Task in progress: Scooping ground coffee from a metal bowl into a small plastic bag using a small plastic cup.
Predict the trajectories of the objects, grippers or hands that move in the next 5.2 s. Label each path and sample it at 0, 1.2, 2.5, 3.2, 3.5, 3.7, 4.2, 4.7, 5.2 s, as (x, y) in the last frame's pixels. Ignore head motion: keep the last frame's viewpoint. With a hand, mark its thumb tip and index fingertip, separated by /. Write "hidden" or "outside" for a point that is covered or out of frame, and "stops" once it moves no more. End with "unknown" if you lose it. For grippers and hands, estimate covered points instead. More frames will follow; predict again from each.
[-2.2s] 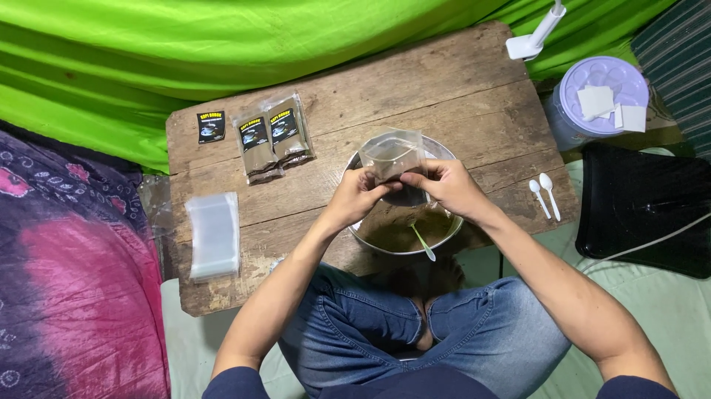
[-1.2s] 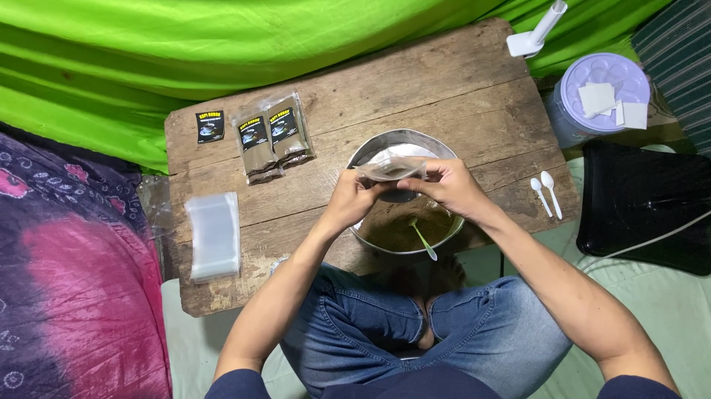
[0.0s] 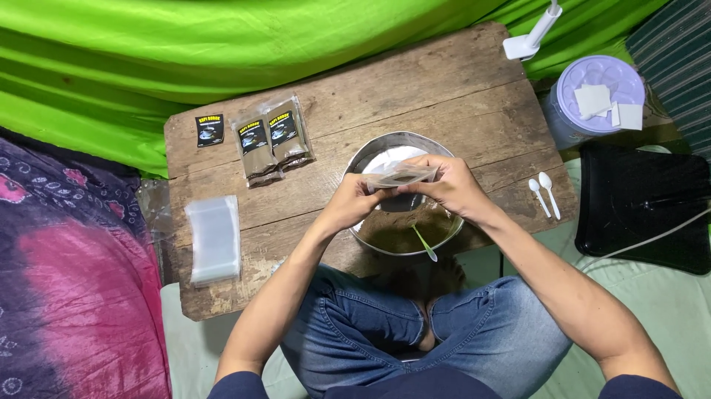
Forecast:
clear plastic bag of ground coffee: (400, 184) (388, 161) (402, 169) (396, 179) (398, 167) (394, 166) (390, 172) stops
left hand: (393, 194)/(400, 188) (401, 184)/(387, 155) (386, 195)/(385, 193) (390, 191)/(392, 183) (393, 194)/(396, 187) (403, 196)/(402, 183) (403, 197)/(398, 177) (396, 188)/(393, 168) (395, 195)/(391, 179)
right hand: (399, 193)/(405, 178) (401, 188)/(400, 181) (399, 197)/(392, 181) (401, 196)/(398, 158) (405, 195)/(403, 184) (406, 194)/(401, 185) (411, 200)/(401, 191) (407, 191)/(401, 173) (406, 189)/(404, 182)

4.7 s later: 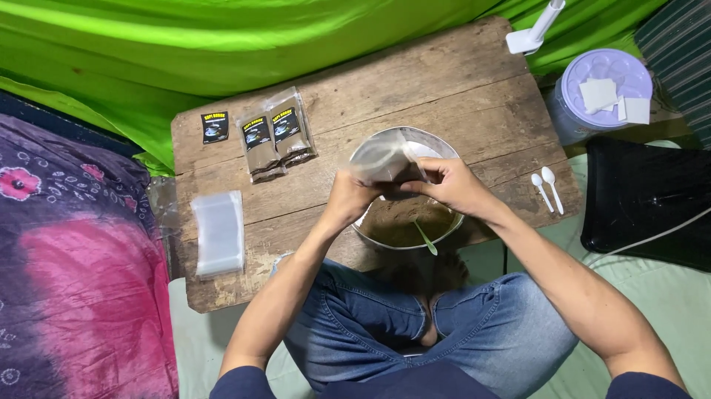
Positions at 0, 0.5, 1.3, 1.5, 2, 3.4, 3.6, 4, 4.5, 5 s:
left hand: (397, 186)/(395, 166) (396, 194)/(393, 177) (401, 190)/(396, 185) (398, 179)/(396, 181) (396, 184)/(393, 173) (380, 164)/(389, 161) (378, 165)/(386, 157) (381, 166)/(384, 156) (379, 165)/(382, 158) (407, 198)/(398, 176)
right hand: (408, 189)/(403, 172) (408, 187)/(405, 180) (408, 185)/(402, 177) (409, 183)/(405, 174) (408, 184)/(404, 177) (419, 163)/(415, 163) (418, 160)/(412, 154) (421, 160)/(415, 153) (422, 168)/(428, 161) (406, 204)/(410, 196)

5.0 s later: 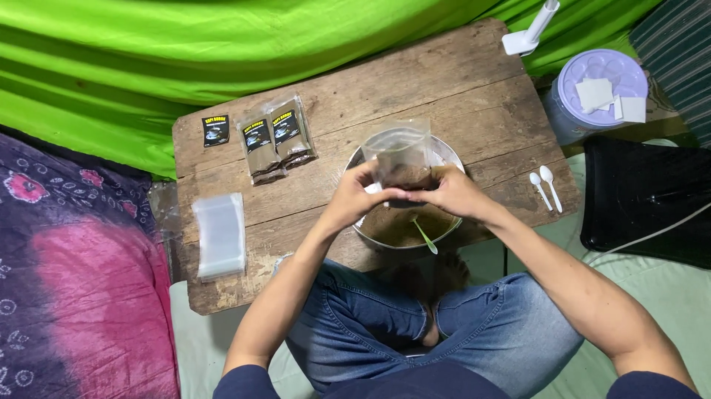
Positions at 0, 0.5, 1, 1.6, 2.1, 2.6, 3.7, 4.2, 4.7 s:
clear plastic bag of ground coffee: (401, 163) (389, 159) (396, 152) (393, 159) (397, 148) (397, 170) (402, 157) (397, 168) (396, 160)
left hand: (407, 196)/(399, 174) (404, 182)/(393, 151) (403, 194)/(392, 158) (400, 194)/(390, 159) (404, 199)/(390, 155) (395, 186)/(394, 163) (399, 187)/(398, 162) (399, 191)/(386, 147) (399, 190)/(390, 169)
right hand: (407, 203)/(410, 194) (402, 212)/(408, 199) (406, 205)/(405, 196) (399, 203)/(403, 190) (403, 187)/(401, 183) (405, 196)/(400, 172) (398, 189)/(400, 171) (398, 197)/(411, 186) (405, 188)/(403, 179)

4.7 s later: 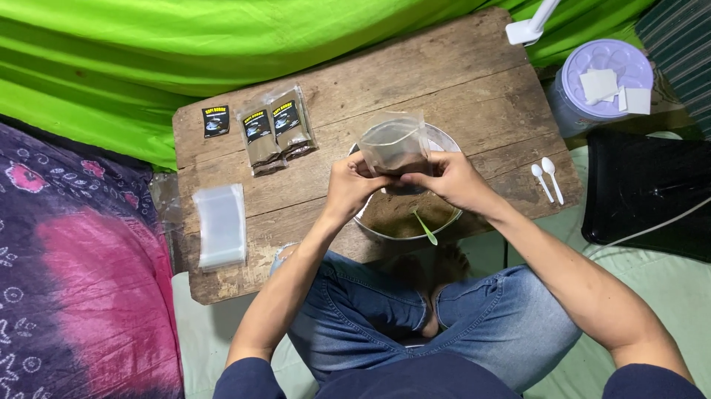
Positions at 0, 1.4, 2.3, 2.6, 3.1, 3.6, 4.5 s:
clear plastic bag of ground coffee: (397, 153) (400, 155) (396, 158) (403, 141) (402, 140) (407, 134) (412, 128)
left hand: (400, 183)/(391, 162) (401, 173)/(399, 168) (405, 169)/(388, 146) (410, 178)/(397, 155) (378, 151)/(389, 146) (379, 149)/(385, 132) (375, 144)/(359, 130)
right hand: (406, 182)/(404, 172) (410, 171)/(405, 159) (406, 178)/(405, 162) (408, 160)/(409, 147) (411, 148)/(409, 130) (426, 135)/(424, 126) (422, 143)/(420, 139)

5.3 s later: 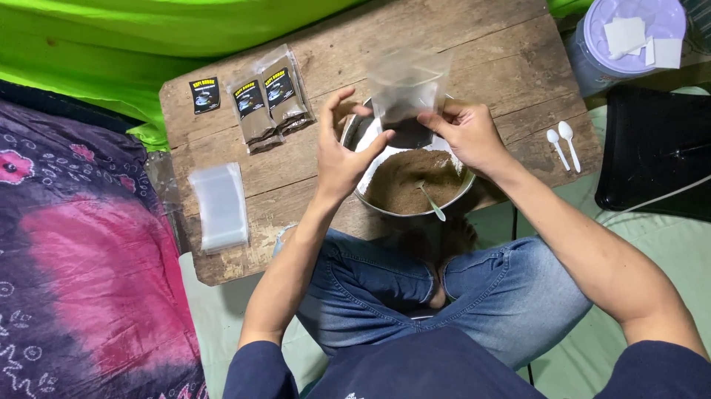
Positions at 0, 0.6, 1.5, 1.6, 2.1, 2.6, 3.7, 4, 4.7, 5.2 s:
clear plastic bag of ground coffee: (407, 102) (379, 103) (380, 107) (381, 108) (374, 104) (377, 105) (376, 103) (378, 104) (404, 126) (412, 119)
left hand: (393, 134)/(352, 87) (414, 147)/(388, 115) (408, 147)/(390, 119) (410, 148)/(390, 119) (405, 145)/(388, 118) (403, 143)/(387, 115) (407, 144)/(390, 116) (400, 144)/(389, 116) (410, 159)/(399, 104) (402, 149)/(391, 118)
right hand: (421, 116)/(420, 110) (415, 139)/(421, 81) (421, 135)/(423, 89) (418, 142)/(419, 87) (422, 144)/(415, 92) (424, 137)/(417, 92) (425, 141)/(414, 84) (426, 146)/(418, 78) (405, 137)/(399, 128) (403, 133)/(402, 135)

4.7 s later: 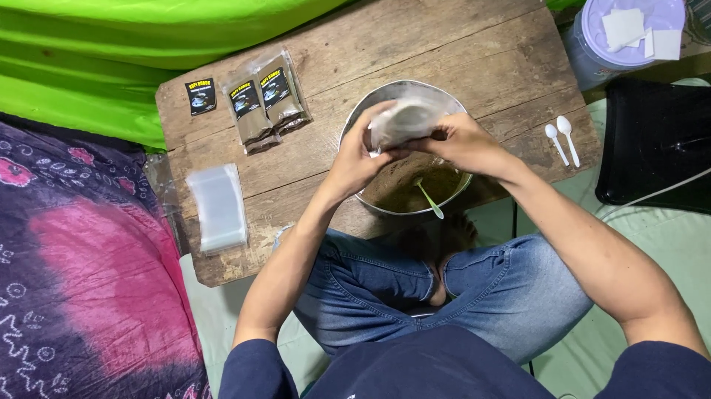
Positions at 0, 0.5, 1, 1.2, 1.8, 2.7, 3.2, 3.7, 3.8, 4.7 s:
clear plastic bag of ground coffee: (402, 124) (409, 117) (413, 109) (406, 110) (407, 109) (412, 108) (411, 108) (413, 105) (414, 102) (397, 99)
left hand: (408, 158)/(396, 103) (400, 148)/(389, 117) (398, 139)/(392, 108) (399, 136)/(390, 125) (391, 134)/(391, 120) (387, 136)/(386, 123) (388, 136)/(387, 124) (394, 125)/(396, 119) (393, 122)/(391, 109) (401, 142)/(394, 112)
right hand: (403, 136)/(397, 127) (400, 132)/(399, 133) (414, 129)/(415, 126) (414, 142)/(413, 131) (413, 132)/(413, 121) (418, 120)/(419, 121) (417, 122)/(418, 121) (411, 125)/(413, 123) (417, 114)/(423, 118) (407, 148)/(402, 129)

